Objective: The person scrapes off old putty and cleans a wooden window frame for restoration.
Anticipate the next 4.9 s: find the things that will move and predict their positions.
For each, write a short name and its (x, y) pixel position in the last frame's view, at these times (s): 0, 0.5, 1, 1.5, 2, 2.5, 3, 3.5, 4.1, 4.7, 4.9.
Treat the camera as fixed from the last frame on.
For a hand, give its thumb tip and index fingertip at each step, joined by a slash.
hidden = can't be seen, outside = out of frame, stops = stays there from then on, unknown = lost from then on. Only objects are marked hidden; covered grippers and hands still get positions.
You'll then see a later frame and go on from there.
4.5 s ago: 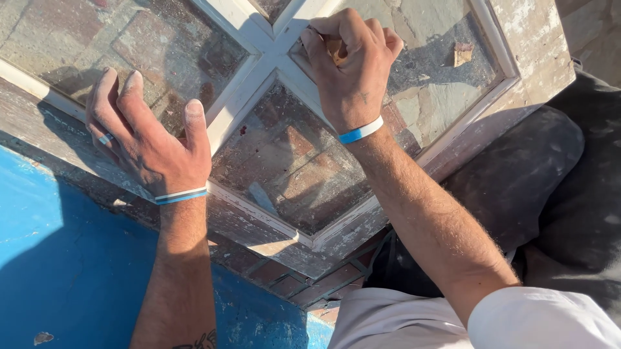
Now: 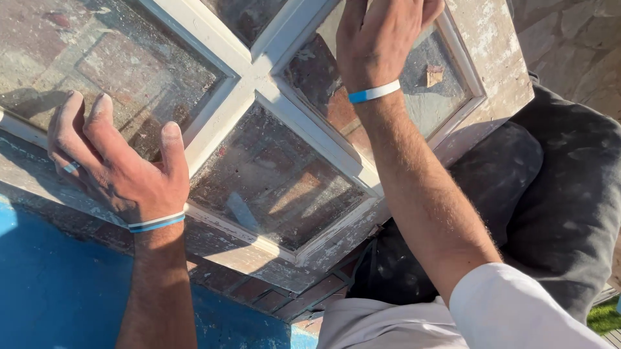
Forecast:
small folded piece of sandpaper: hidden hidden hidden (400, 180) (307, 31) outside outside outside outside outside outside
left hand: (169, 131)/(109, 106) (170, 135)/(113, 101) (153, 114)/(94, 88) (386, 185)/(395, 176) (309, 40)/(308, 31) outside outside (259, 0)/outside outside outside outside

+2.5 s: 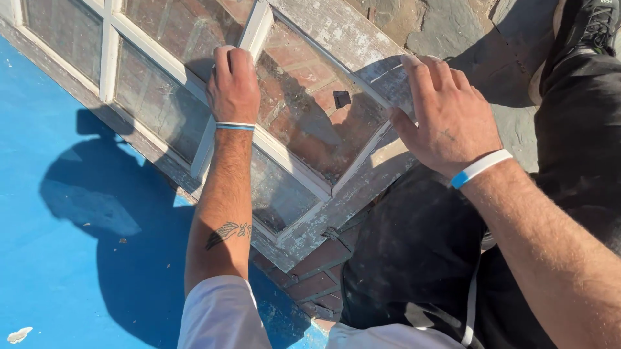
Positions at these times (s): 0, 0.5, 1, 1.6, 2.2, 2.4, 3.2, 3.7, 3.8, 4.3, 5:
small folded piece of sandpaper: (245, 81) (240, 65) (231, 90) (234, 76) (237, 62) (252, 26) (268, 38) (280, 32) (281, 31) (258, 17) (276, 29)
left hand: (249, 61)/(243, 61) (244, 69)/(236, 70) (236, 90)/(230, 91) (251, 51)/(243, 52) (248, 70)/(245, 72) (268, 40)/(259, 38) (274, 22)/(272, 25) (286, 22)/(282, 22) (287, 20)/(284, 21) (262, 6)/(263, 9) (280, 15)/(277, 13)
right hand: (394, 112)/(414, 56) (387, 114)/(403, 52) (386, 114)/(401, 54) (385, 117)/(395, 50) (387, 119)/(402, 48) (390, 125)/(399, 52) (388, 123)/(400, 57) (387, 127)/(395, 60) (386, 125)/(396, 58) (392, 129)/(401, 63) (395, 120)/(405, 55)

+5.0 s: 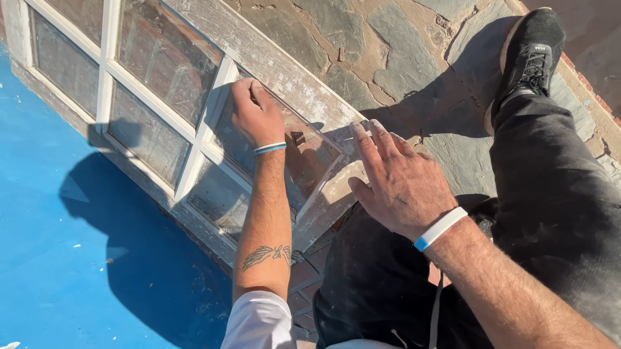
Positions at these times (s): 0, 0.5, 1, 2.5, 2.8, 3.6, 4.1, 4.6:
small folded piece of sandpaper: (253, 95) (259, 106) (294, 125) (321, 152) (321, 152) (320, 147) (334, 159) (336, 159)
left hand: (256, 83)/(253, 82) (262, 96)/(258, 96) (298, 119)/(291, 119) (325, 140)/(322, 142) (328, 140)/(324, 141) (326, 133)/(324, 138) (340, 143)/(338, 150) (342, 141)/(340, 148)
right hand: (356, 182)/(361, 125) (363, 176)/(368, 121) (363, 169)/(367, 114) (372, 168)/(375, 116) (374, 165)/(377, 112) (378, 159)/(377, 111) (386, 157)/(378, 112) (396, 152)/(382, 110)

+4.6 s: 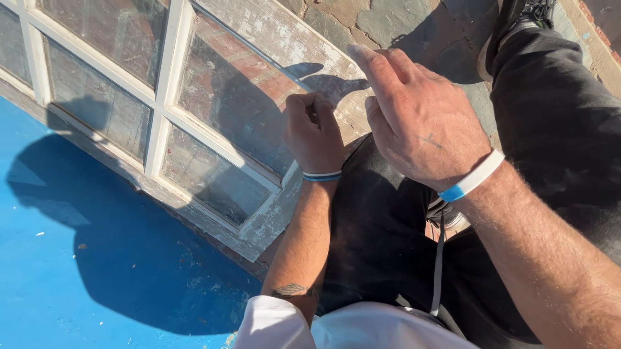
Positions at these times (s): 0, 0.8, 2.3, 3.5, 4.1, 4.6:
left hand: (319, 94)/(318, 103) (307, 104)/(303, 98) (322, 126)/(320, 121) (332, 111)/(330, 107) (322, 111)/(320, 106) (311, 142)/(309, 140)
right hand: (381, 102)/(361, 48) (377, 97)/(364, 40) (370, 97)/(355, 39) (370, 97)/(361, 40) (378, 105)/(369, 57) (383, 104)/(375, 55)

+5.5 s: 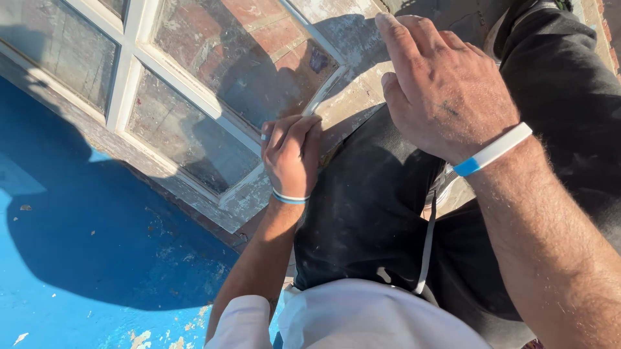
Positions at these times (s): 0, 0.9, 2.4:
left hand: (316, 123)/(312, 116) (291, 144)/(297, 131) (234, 112)/(238, 103)

